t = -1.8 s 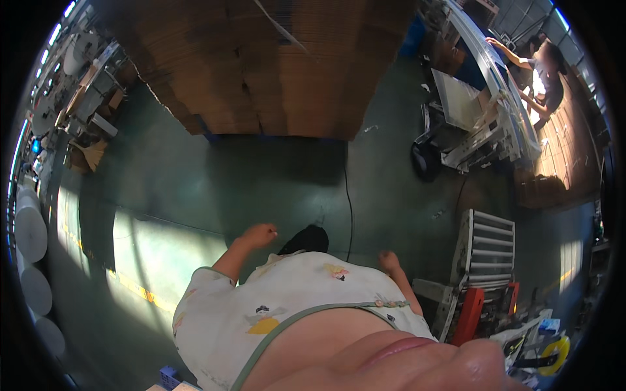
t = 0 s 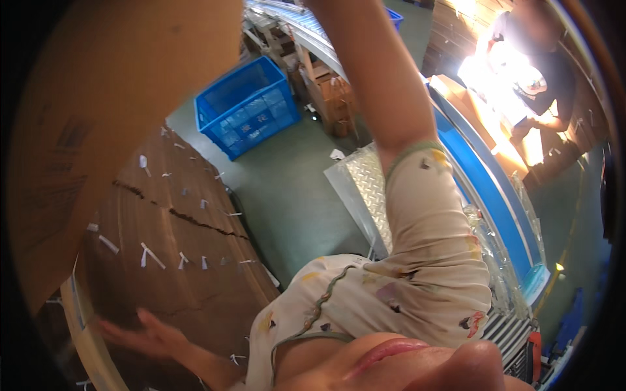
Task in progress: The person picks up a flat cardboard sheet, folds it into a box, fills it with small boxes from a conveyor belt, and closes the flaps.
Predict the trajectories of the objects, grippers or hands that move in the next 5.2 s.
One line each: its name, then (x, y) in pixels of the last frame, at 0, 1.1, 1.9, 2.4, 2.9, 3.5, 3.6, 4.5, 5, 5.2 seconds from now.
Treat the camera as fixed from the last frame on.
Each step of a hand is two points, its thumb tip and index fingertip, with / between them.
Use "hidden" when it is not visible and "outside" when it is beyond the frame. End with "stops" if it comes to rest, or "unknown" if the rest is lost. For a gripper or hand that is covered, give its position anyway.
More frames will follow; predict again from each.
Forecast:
brown cardboard box: (112, 108) (304, 75) (302, 109) (325, 110) (365, 157) (362, 125) (360, 122) (375, 199) (302, 130) (331, 155)
left hand: (134, 305)/(99, 311) (286, 62)/(283, 52) (319, 56)/(320, 55) (331, 72)/(347, 65) (365, 176)/(388, 172) (320, 118)/(326, 111) (320, 118)/(327, 111) (326, 176)/(326, 189) (227, 114)/(251, 102) (241, 155)/(257, 156)

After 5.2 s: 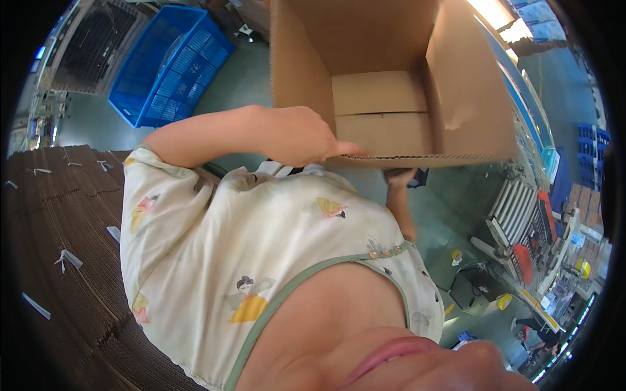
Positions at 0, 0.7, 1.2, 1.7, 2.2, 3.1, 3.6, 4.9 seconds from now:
brown cardboard box: (381, 88) (373, 78) (377, 81) (386, 90) (373, 90) (370, 55) stops
row of five blue-and-white packs: hidden hidden hidden hidden hidden outside outside (354, 96)
left hand: (311, 148)/(342, 138) (325, 38)/(324, 29) (332, 72)/(316, 47) (323, 63)/(317, 45) (307, 57)/(311, 42) outside outside outside/(361, 6)
right hand: (412, 158)/(398, 149) (460, 113)/(461, 118) (471, 129)/(465, 135) (460, 154)/(464, 165) (431, 156)/(434, 164) (450, 84)/(453, 77) (439, 7)/(447, 11) (379, 119)/(380, 111)

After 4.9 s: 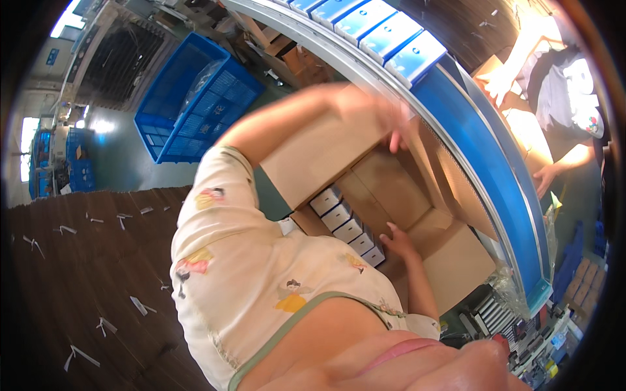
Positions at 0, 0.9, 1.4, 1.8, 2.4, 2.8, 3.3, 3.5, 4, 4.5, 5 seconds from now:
row of five blue-and-white packs: (364, 22) (456, 102) (473, 200) (364, 222) (370, 217) stops
row of five blue-and-white packs: hidden hidden hidden hidden hidden (361, 46) (467, 111) (476, 132) (419, 221) (381, 202) (389, 199)
left hand: (386, 121)/(387, 126) (419, 67)/(405, 39) (456, 133)/(445, 66) (358, 198)/(350, 183) (395, 115)/(400, 112) outside (427, 70)/(414, 46) (454, 92)/(442, 60) (397, 196)/(392, 133) (383, 176)/(377, 167) (401, 90)/(407, 95)
right hand: (379, 237)/(385, 224) (486, 147)/(497, 146) (494, 245)/(525, 246) (385, 230)/(397, 234) (417, 214)/(415, 210) (430, 244)/(431, 235) (497, 162)/(512, 163) (506, 161)/(506, 163) (447, 260)/(469, 259) (402, 206)/(408, 210) (426, 204)/(424, 200)

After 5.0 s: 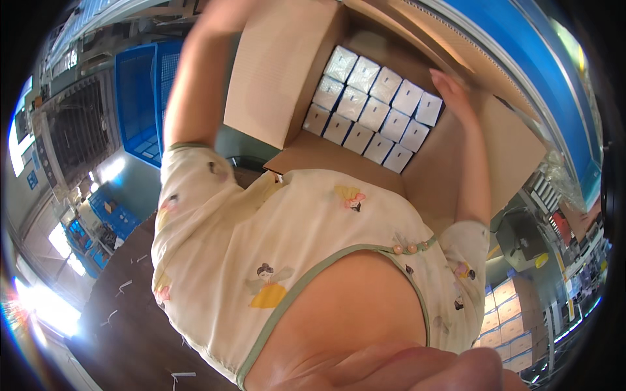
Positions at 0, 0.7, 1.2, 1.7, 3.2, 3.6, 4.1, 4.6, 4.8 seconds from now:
row of five blue-and-white packs: hidden outside outside (407, 71) (403, 58) stops
row of five blue-and-white packs: hidden hidden hidden hidden outside outside outside (504, 10) (446, 120)
right hand: (435, 80)/(431, 74) (491, 89)/(492, 68) (539, 18)/(544, 16) (440, 100)/(463, 98) (450, 127)/(454, 108) (475, 28)/(514, 0) (510, 43)/(538, 31) (563, 56)/(564, 48) (507, 179)/(543, 158)

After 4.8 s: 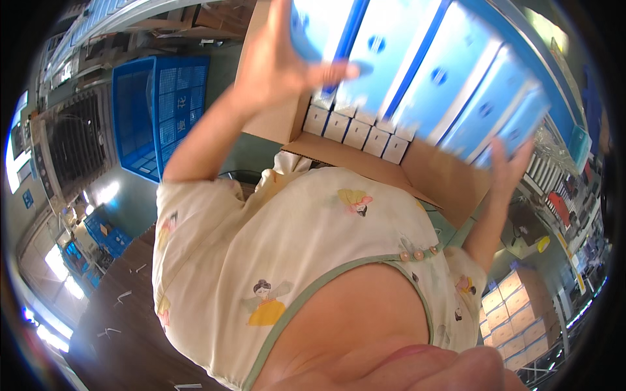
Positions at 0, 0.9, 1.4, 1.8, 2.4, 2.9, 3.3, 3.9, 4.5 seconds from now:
row of five blue-and-white packs: (430, 76) (361, 140) stops
row of five blue-and-white packs: hidden outside outside outside (373, 111) (374, 109) (370, 115) stops
row of five blue-and-white packs: hidden hidden hidden hidden hidden hidden outside outside (399, 86)
left hand: (351, 75)/outside outside outside outside (357, 85)/(338, 75) (353, 64)/(350, 59) outside outside (361, 72)/(318, 23)
right hand: (494, 133)/(522, 114) (389, 139)/(390, 129) (445, 0)/outside outside (415, 115)/(422, 118) (400, 94)/(399, 102) (386, 104)/(389, 101) outside (441, 119)/(462, 108)

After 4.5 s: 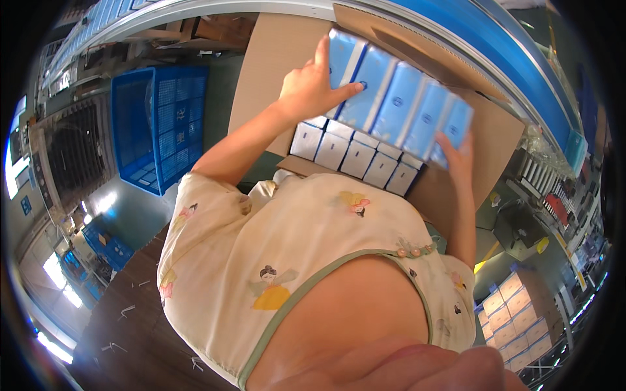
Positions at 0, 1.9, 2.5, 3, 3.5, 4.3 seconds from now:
brown cardboard box: (372, 122) (372, 122) (372, 122) (372, 122) (380, 109) (343, 90)
row of five blue-and-white packs: hidden (429, 57) (400, 88) (406, 67) (428, 71) hidden
left hand: (362, 90)/(318, 41) (345, 48)/outside (349, 110)/(367, 59) (362, 78)/(369, 53) (402, 55)/(416, 27) (329, 111)/(341, 79)
right hand: (439, 132)/(459, 118) (515, 107)/(542, 104) (414, 126)/(426, 87) (451, 106)/(457, 90) (409, 154)/(421, 146) (364, 153)/(395, 125)

